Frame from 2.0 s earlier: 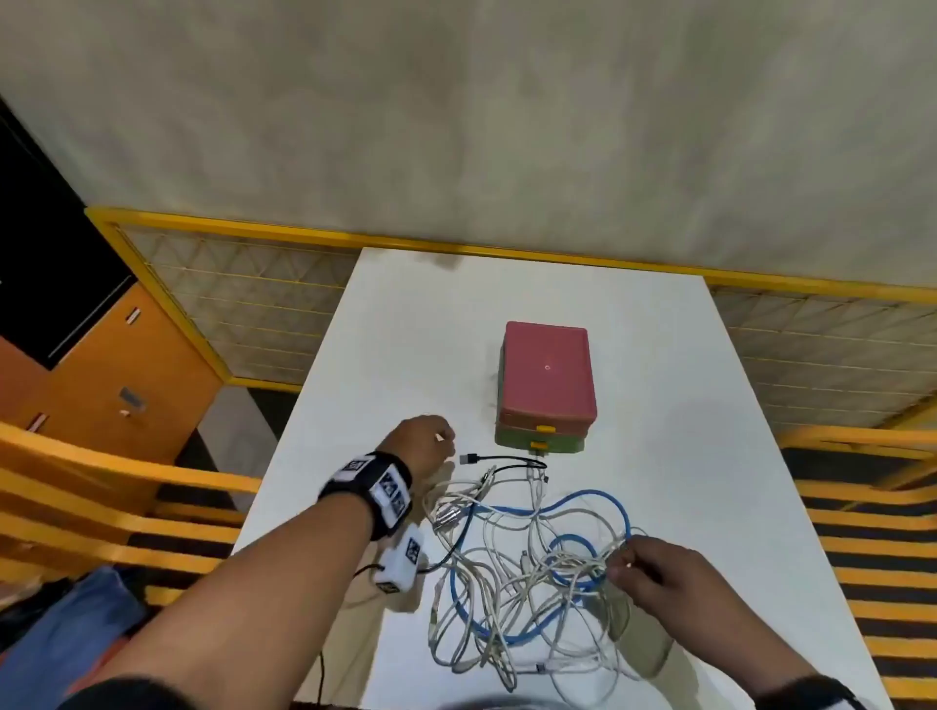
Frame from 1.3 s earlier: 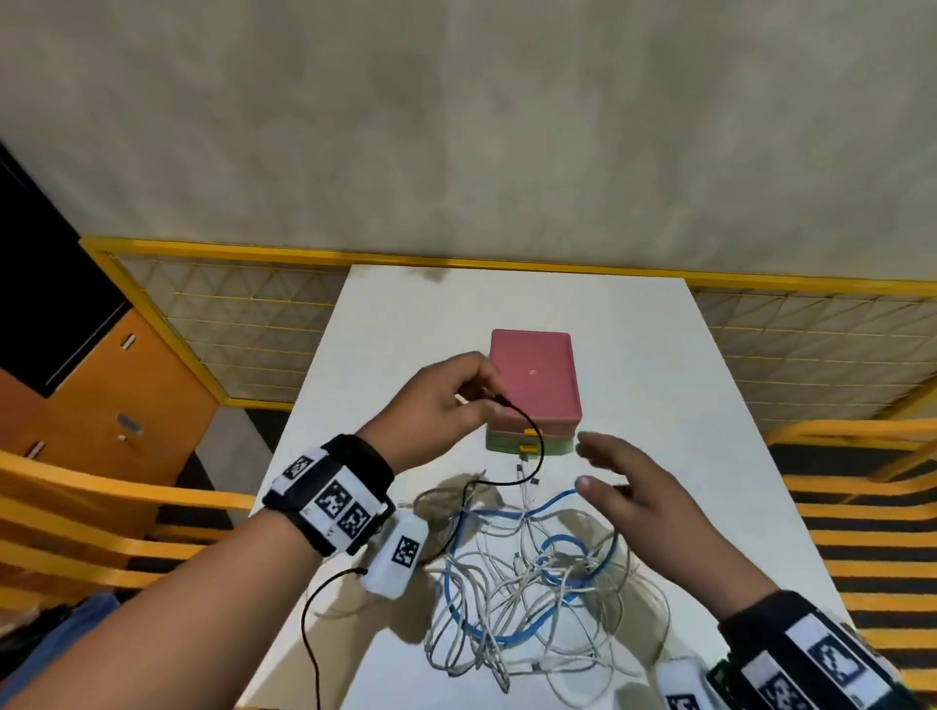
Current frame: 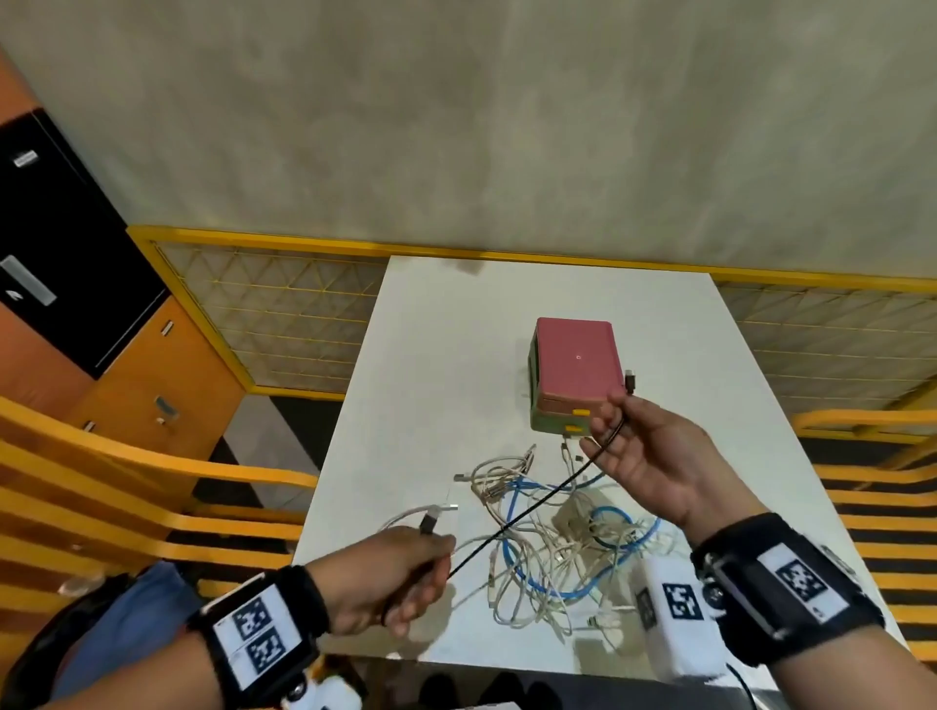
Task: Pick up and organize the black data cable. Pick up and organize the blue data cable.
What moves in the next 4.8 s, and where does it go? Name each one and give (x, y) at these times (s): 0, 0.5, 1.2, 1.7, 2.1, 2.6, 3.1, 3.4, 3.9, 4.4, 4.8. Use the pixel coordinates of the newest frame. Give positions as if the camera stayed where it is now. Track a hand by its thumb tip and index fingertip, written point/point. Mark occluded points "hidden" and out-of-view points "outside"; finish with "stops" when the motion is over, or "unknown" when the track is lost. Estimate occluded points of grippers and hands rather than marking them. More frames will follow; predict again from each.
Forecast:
short black USB cable: (520, 517) (559, 573) (436, 573) (508, 519) (509, 477) (506, 478) (490, 499) (486, 503) (495, 480) (503, 483) (482, 521)
blue data cable: (553, 593) (553, 593) (553, 593) (567, 589) (578, 588) (572, 592) (568, 588) (561, 589) (554, 594) (541, 600) (554, 607)
left hand: (457, 534)/(444, 578) (563, 537)/(568, 526) (440, 473)/(475, 488) (534, 374)/(579, 410) (518, 333)/(554, 340) (555, 376)/(564, 339) (504, 363)/(529, 372) (476, 376)/(489, 410) (490, 350)/(529, 386) (463, 325)/(488, 370) (507, 399)/(506, 445)
right hand: (617, 399)/(610, 395) (547, 501)/(529, 504) (602, 470)/(596, 472) (613, 423)/(619, 426) (603, 423)/(604, 434) (560, 431)/(576, 454) (559, 430)/(562, 444) (544, 442)/(551, 455) (527, 491)/(530, 499) (582, 458)/(597, 491) (609, 382)/(578, 395)

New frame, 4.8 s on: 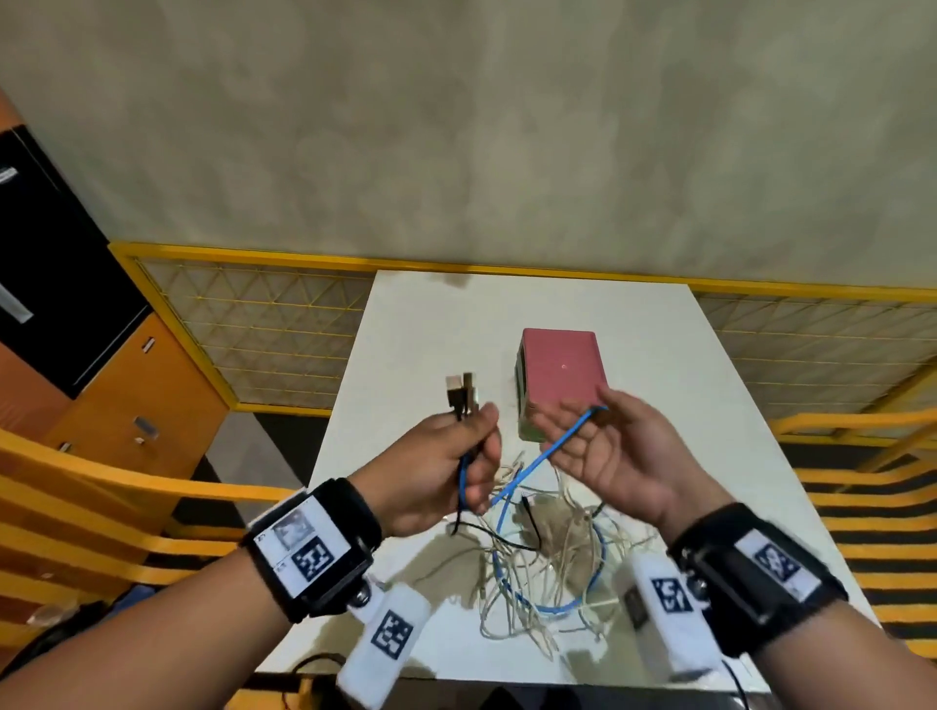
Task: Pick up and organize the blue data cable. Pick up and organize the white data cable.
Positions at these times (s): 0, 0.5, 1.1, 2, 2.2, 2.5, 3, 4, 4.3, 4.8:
short black USB cable: (471, 527) (381, 576) (407, 550) (443, 512) (457, 497) (464, 496) (448, 486) (513, 455) (510, 432) (488, 485)
blue data cable: (545, 609) (553, 465) (578, 478) (498, 616) (507, 619) (540, 562) (488, 535) (543, 466) (531, 465) (502, 525)
white USB cable: hidden hidden hidden hidden hidden hidden (566, 499) (642, 453) (626, 457) (577, 396)
left hand: (494, 406)/(494, 451) (421, 432)/(414, 473) (530, 548)/(521, 531) (498, 361)/(529, 386) (520, 351)/(549, 381) (500, 357)/(533, 385) (496, 365)/(525, 397) (613, 318)/(611, 325) (568, 281)/(583, 307) (543, 336)/(535, 372)
right hand: (593, 387)/(563, 401) (618, 359)/(601, 359) (622, 365)/(624, 363) outside/(607, 692) (599, 570)/(590, 572) (582, 461)/(588, 473) (568, 465)/(574, 474) (597, 337)/(619, 315) (584, 344)/(582, 376) (596, 351)/(586, 357)

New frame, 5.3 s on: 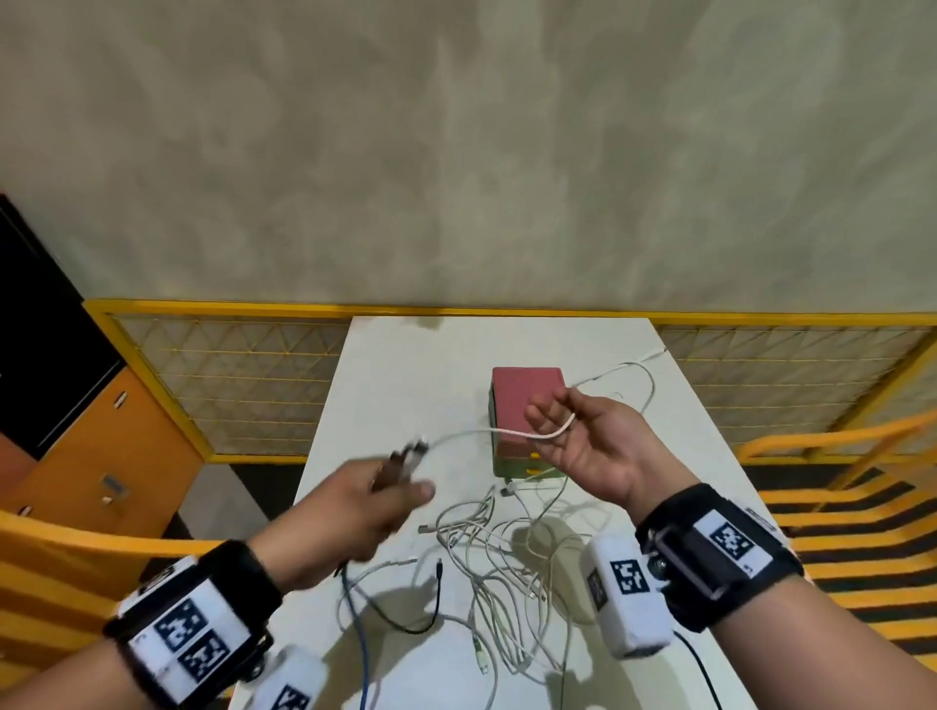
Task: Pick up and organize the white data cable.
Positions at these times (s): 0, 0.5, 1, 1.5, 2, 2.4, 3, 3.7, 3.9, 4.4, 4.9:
short black USB cable: (387, 618) (475, 584) (458, 578) (441, 570) (437, 606) (411, 582) (440, 571) (436, 541) (452, 562) (469, 523) (486, 486)
blue data cable: (362, 644) (409, 699) (402, 678) (411, 583) (403, 662) (412, 663) (442, 644) (426, 563) (428, 565) (485, 492) (486, 495)
white USB cable: (505, 432) (595, 405) (589, 435) (542, 461) (591, 479) outside (551, 704) (420, 414) (427, 400) hidden hidden
white USB cable: hidden hidden hidden hidden hidden hidden hidden hidden (521, 513) (525, 417) (507, 454)
left hand: (436, 487)/(399, 503) (534, 453)/(520, 446) (463, 620)/(439, 611) (518, 458)/(502, 451) (506, 564)/(487, 556) (455, 473)/(451, 483) (469, 431)/(493, 421) (433, 438)/(453, 467) (447, 419)/(468, 430) (537, 335)/(561, 348) (523, 328)/(552, 336)
right hand: (569, 395)/(557, 398) (527, 430)/(499, 429) (593, 369)/(586, 368) (545, 398)/(517, 411) (602, 385)/(600, 387) (618, 587)/(615, 586) (608, 635)/(616, 654) (520, 498)/(519, 499) (522, 493)/(526, 491) (547, 330)/(544, 322) (563, 375)/(557, 383)

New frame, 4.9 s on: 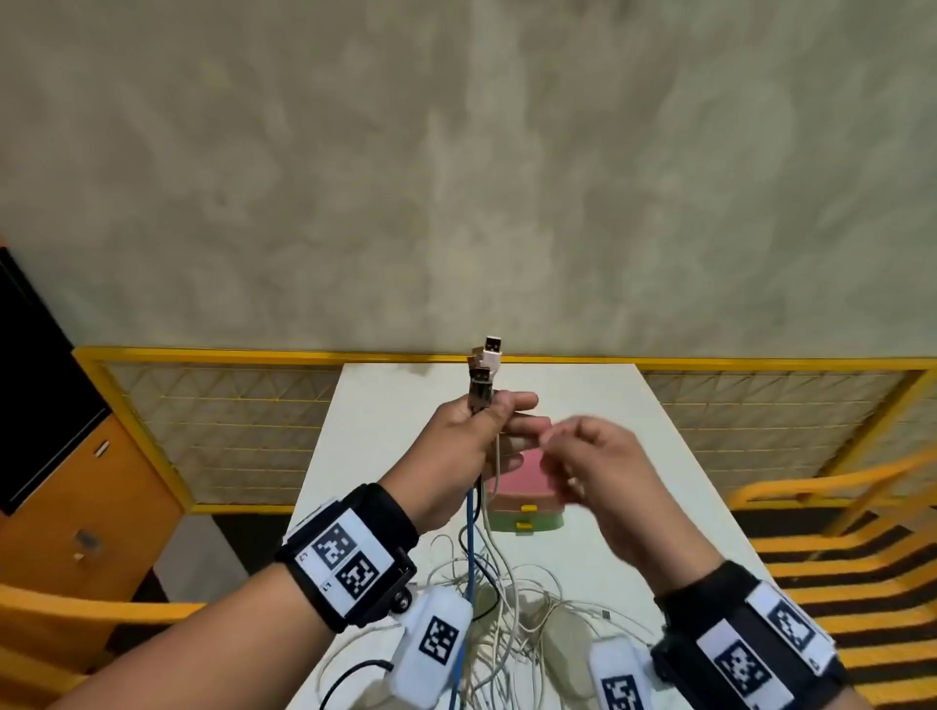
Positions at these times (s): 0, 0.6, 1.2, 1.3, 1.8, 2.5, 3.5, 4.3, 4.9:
short black USB cable: (471, 553) (430, 639) (463, 630) (470, 638) (417, 667) outside outside (400, 671) (397, 644)
blue data cable: (471, 564) (407, 686) outside outside outside outside outside (371, 660) (376, 671)
white USB cable: hidden hidden hidden hidden hidden outside outside outside (406, 709)
white USB cable: (492, 520) (514, 489) (494, 642) (494, 652) (554, 524) (580, 619) (524, 651) outside outside
left hand: (506, 392)/(535, 399) (451, 506)/(461, 553) (517, 496)/(509, 491) (518, 509)/(508, 507) outside (383, 613)/(360, 609) (448, 690)/(445, 681) (400, 476)/(437, 494) (375, 470)/(407, 481)
right hand: (546, 437)/(541, 446) (532, 438)/(530, 447) (505, 461)/(481, 462) (503, 474)/(480, 474) (571, 477)/(566, 470) (633, 520)/(613, 507) (587, 589)/(573, 602) (439, 550)/(441, 563) (425, 573)/(416, 568)

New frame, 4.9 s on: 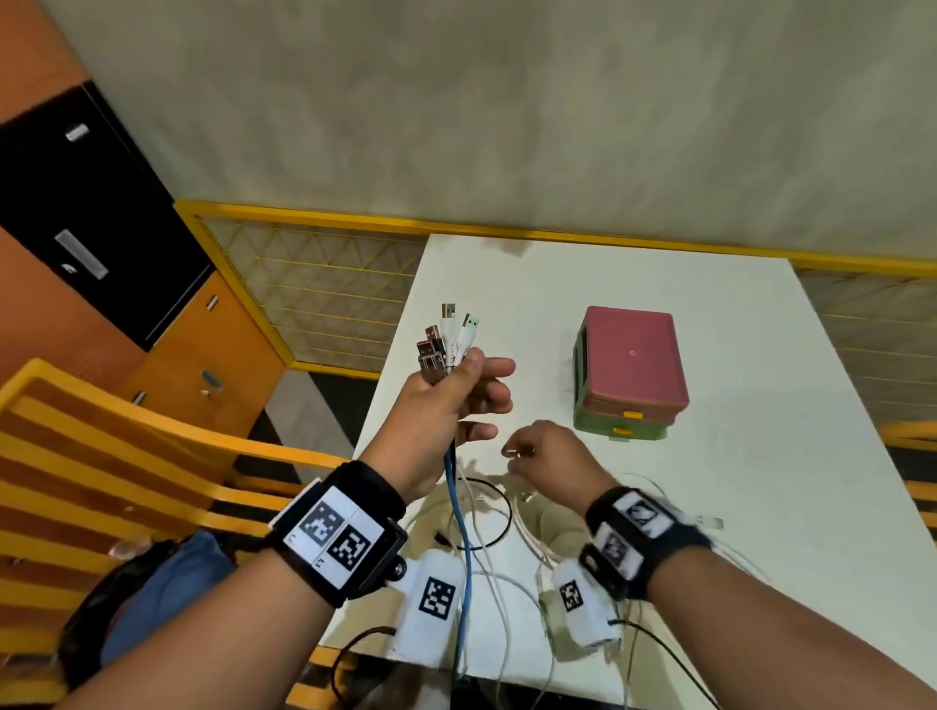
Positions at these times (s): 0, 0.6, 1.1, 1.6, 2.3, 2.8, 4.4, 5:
short black USB cable: (490, 542) (549, 499) (539, 501) (555, 620) (558, 574) (548, 585) (502, 607) (491, 551)
blue data cable: (467, 564) (531, 553) (559, 545) (544, 644) (511, 567) (495, 598) (398, 676) (429, 587)
thick white USB cable: (524, 520) (664, 506) (652, 419) (647, 478) (622, 505) (617, 448) (528, 563) (551, 572)
left hand: (473, 352)/(510, 369) (601, 357)/(640, 384) (594, 342)/(622, 368) (600, 429)/(600, 487) (659, 447)/(639, 438) (593, 502)/(580, 488) (465, 646)/(446, 622) (505, 430)/(497, 433)
right hand: (513, 463)/(504, 457) (599, 340)/(601, 318) (673, 399)/(606, 450) (690, 403)/(667, 413) (589, 403)/(558, 402) (666, 371)/(649, 395) (689, 363)/(668, 365) outside

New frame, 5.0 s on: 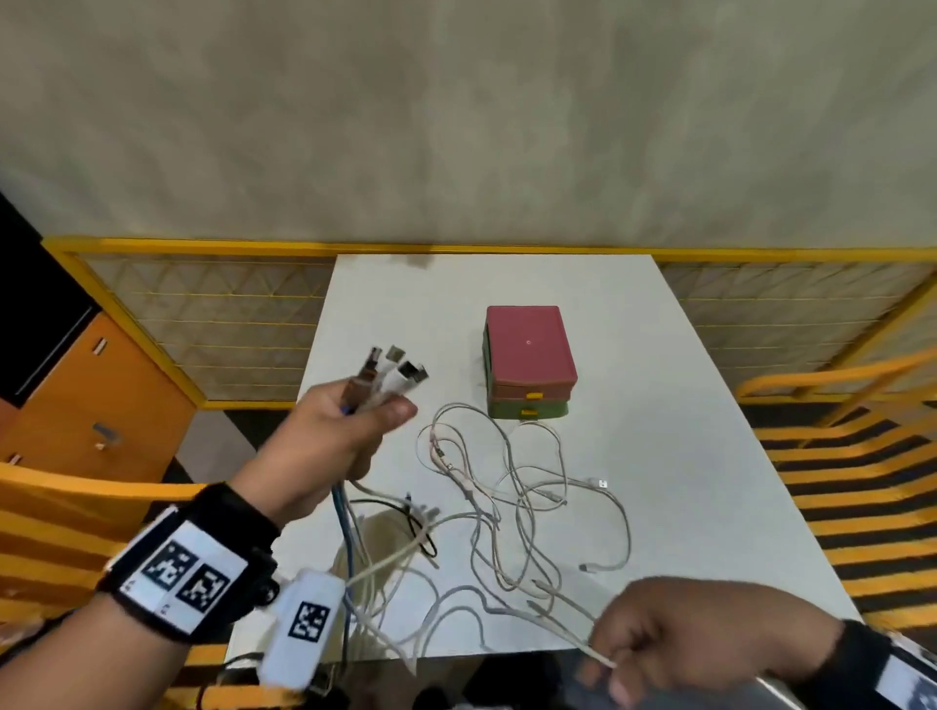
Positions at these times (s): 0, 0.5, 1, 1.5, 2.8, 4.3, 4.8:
short black USB cable: (403, 515) (411, 520) (423, 505) (429, 496) (452, 502) (431, 578) (434, 529)
blue data cable: (348, 556) (391, 563) (407, 547) (392, 536) (466, 531) (320, 612) (412, 528)
thick white USB cable: (454, 520) (421, 543) (452, 535) (445, 511) (502, 531) (362, 662) (487, 544)
thin white USB cable: (520, 505) (520, 505) (467, 446) (471, 399) (501, 462) (511, 428) (445, 317)
left hand: (405, 408)/(399, 413) (407, 366)/(424, 382) (419, 375)/(438, 382) (412, 358)/(438, 361) (477, 343)/(501, 377) (414, 552)/(397, 538) (493, 411)/(481, 379)
right hand: (602, 682)/(583, 681) (607, 702)/(560, 661) (486, 475)/(490, 469) (513, 382)/(507, 376) (495, 355)/(479, 374) (543, 340)/(532, 332) (468, 374)/(442, 354)

